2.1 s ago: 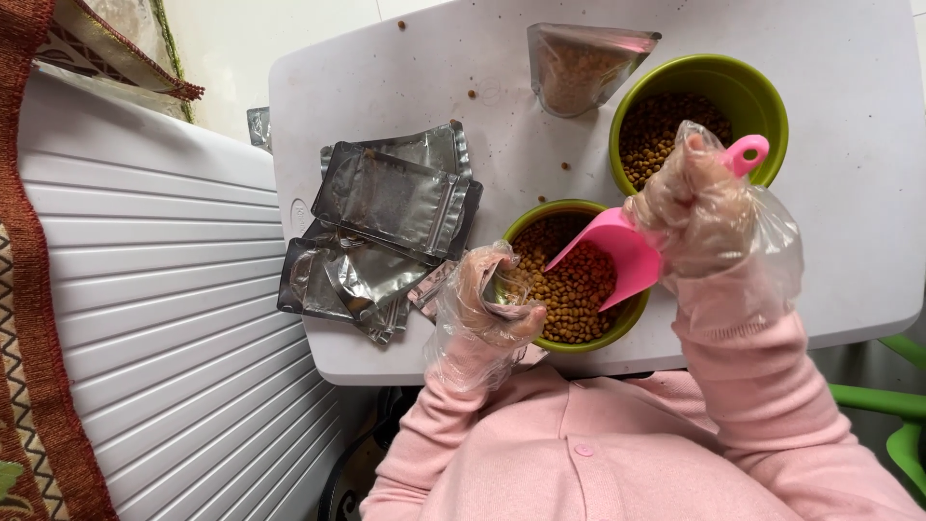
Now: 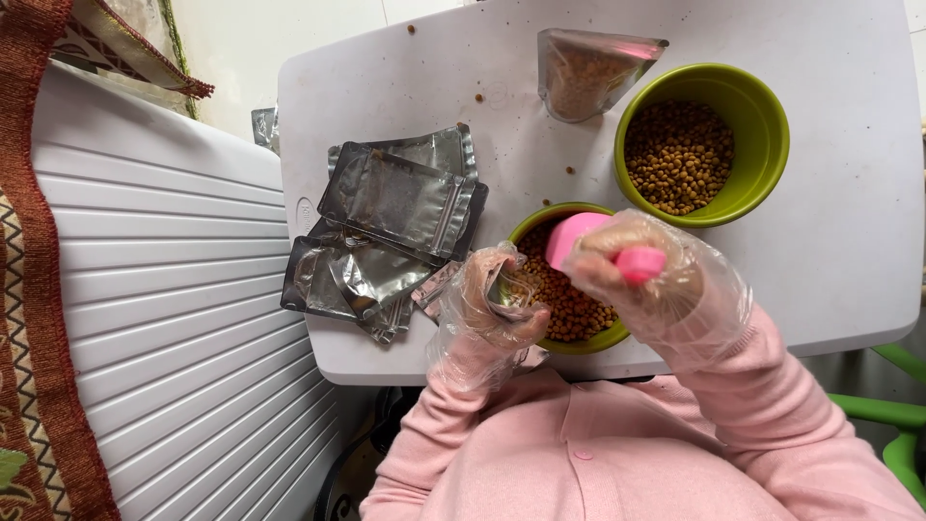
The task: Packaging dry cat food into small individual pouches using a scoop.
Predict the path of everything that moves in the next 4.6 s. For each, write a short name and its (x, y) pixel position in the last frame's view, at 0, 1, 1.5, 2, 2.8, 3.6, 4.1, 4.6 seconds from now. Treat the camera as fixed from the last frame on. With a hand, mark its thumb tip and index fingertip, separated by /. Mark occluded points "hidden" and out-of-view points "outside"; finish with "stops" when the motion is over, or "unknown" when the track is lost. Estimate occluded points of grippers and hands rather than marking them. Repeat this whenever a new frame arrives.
pink plastic scoop: (596, 246) (629, 249) (685, 263) (615, 261) (593, 244) (626, 247) (684, 241) (592, 240)
right hand: (591, 258)/(633, 271) (706, 153)/(697, 208) (892, 192)/(827, 265) (690, 320)/(660, 296) (675, 239)/(709, 251) (689, 148)/(686, 209) (839, 140)/(797, 210) (654, 246)/(661, 220)

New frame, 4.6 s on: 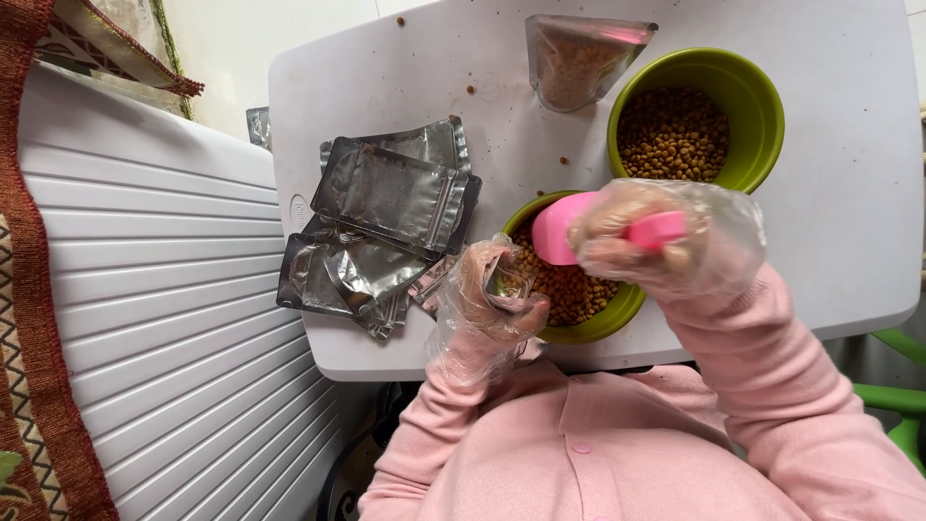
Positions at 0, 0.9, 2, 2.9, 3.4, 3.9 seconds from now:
pink plastic scoop: (586, 229) (618, 233) (596, 226) (654, 231) (690, 248) (611, 224)
right hand: (647, 233)/(654, 206) (657, 125)/(669, 177) (638, 202)/(630, 225) (762, 117)/(745, 188) (904, 166)/(841, 246) (672, 218)/(665, 224)

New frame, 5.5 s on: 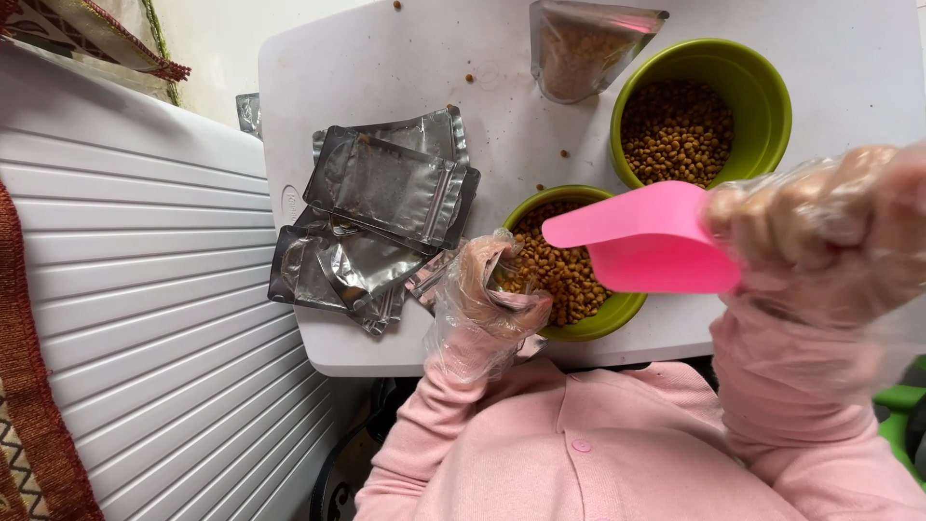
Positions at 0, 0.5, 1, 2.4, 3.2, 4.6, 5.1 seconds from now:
pink plastic scoop: (692, 236) (612, 216) (649, 227) (657, 181) stops
clear and silver zip pouch: (512, 276) (512, 275) (512, 302) (558, 227) (592, 212) (563, 207) (608, 205)
left hand: (548, 292)/(508, 246) (558, 289)/(502, 240) (561, 316)/(500, 252) (517, 245)/(518, 216) (569, 247)/(565, 219) (514, 237)/(531, 234) (564, 277)/(570, 267)
right hand: (917, 162)/(852, 243) (651, 167)/(649, 197) (765, 130)/(760, 118) (610, 306)/(590, 284) (632, 296)/(610, 272) (618, 260)/(602, 255) (618, 272)/(603, 272)

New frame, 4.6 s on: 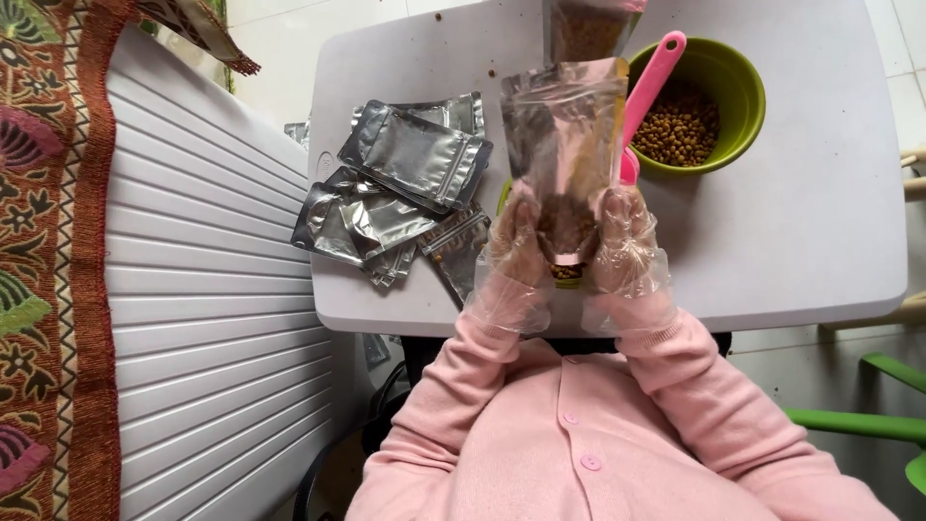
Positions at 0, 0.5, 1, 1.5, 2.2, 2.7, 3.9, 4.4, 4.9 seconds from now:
clear and silver zip pouch: (564, 162) (602, 156) (587, 155) (589, 152) (578, 154) (564, 153) (506, 268) (509, 284) (501, 305)
left hand: (521, 198)/(536, 200) (564, 229)/(570, 226) (554, 230)/(555, 211) (557, 231)/(550, 209) (556, 229)/(562, 231) (540, 233)/(550, 217) (461, 228)/(526, 184) (467, 233)/(537, 231) (411, 263)/(494, 216)
right hand: (610, 197)/(597, 200) (610, 209)/(598, 217) (609, 208)/(599, 220) (619, 214)/(581, 212) (604, 240)/(603, 219) (586, 234)/(604, 196) (568, 323)/(563, 327) (552, 351)/(552, 370) (557, 367)/(560, 361)

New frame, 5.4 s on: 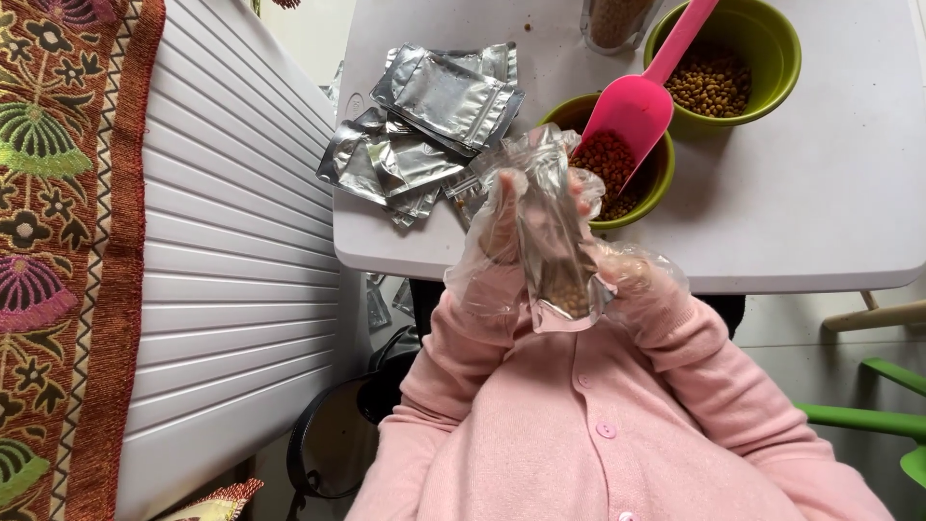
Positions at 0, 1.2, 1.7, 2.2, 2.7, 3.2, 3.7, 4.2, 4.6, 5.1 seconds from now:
clear and silver zip pouch: (550, 234) (564, 234) (546, 249) (541, 245) (536, 247) (535, 241) (565, 202) (555, 217) (564, 189) (617, 155)
left hand: (498, 173)/(567, 165) (487, 177)/(514, 156) (512, 192)/(482, 189) (486, 174)/(493, 183) (468, 218)/(477, 196) (474, 179)/(463, 218) (495, 185)/(507, 146) (530, 204)/(541, 197) (540, 217)/(545, 195) (553, 196)/(578, 203)
right hand: (592, 263)/(562, 233) (534, 210)/(545, 190) (568, 269)/(586, 255) (537, 253)/(539, 226) (605, 286)/(522, 256) (506, 279)/(495, 282) (525, 257)/(505, 254) (570, 235)/(547, 222) (612, 212)/(586, 187) (647, 185)/(636, 166)

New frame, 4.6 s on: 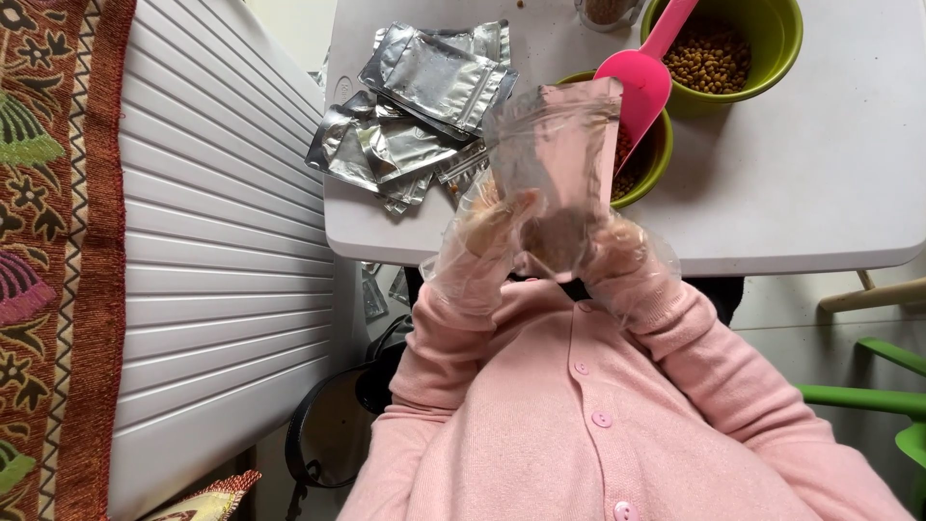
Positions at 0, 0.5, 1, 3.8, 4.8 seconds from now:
clear and silver zip pouch: (558, 174) (613, 136) (637, 124) (588, 266) (601, 250)
left hand: (534, 202)/(539, 180) (547, 179)/(573, 187) (585, 219)/(584, 176) (539, 293)/(546, 224) (613, 304)/(610, 188)
right hand: (608, 197)/(581, 171) (644, 166)/(633, 147) (640, 157)/(645, 115) (856, 183)/(726, 136) (651, 229)/(610, 233)

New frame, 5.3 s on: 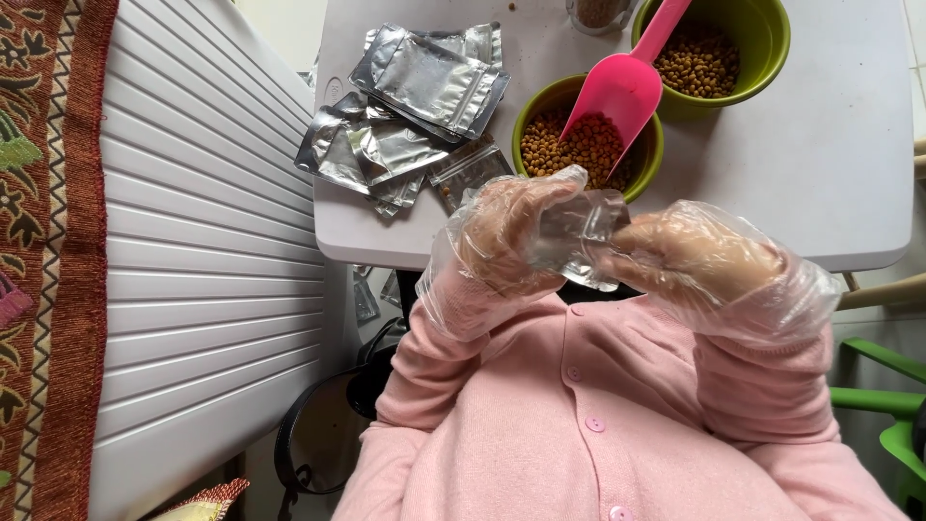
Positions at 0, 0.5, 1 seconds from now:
clear and silver zip pouch: (576, 239) (524, 194) (525, 128)
left hand: (567, 241)/(567, 184) (539, 234)/(510, 142) (544, 155)/(523, 96)
right hand: (613, 264)/(588, 251) (701, 106)/(718, 65) (637, 18)/(644, 39)

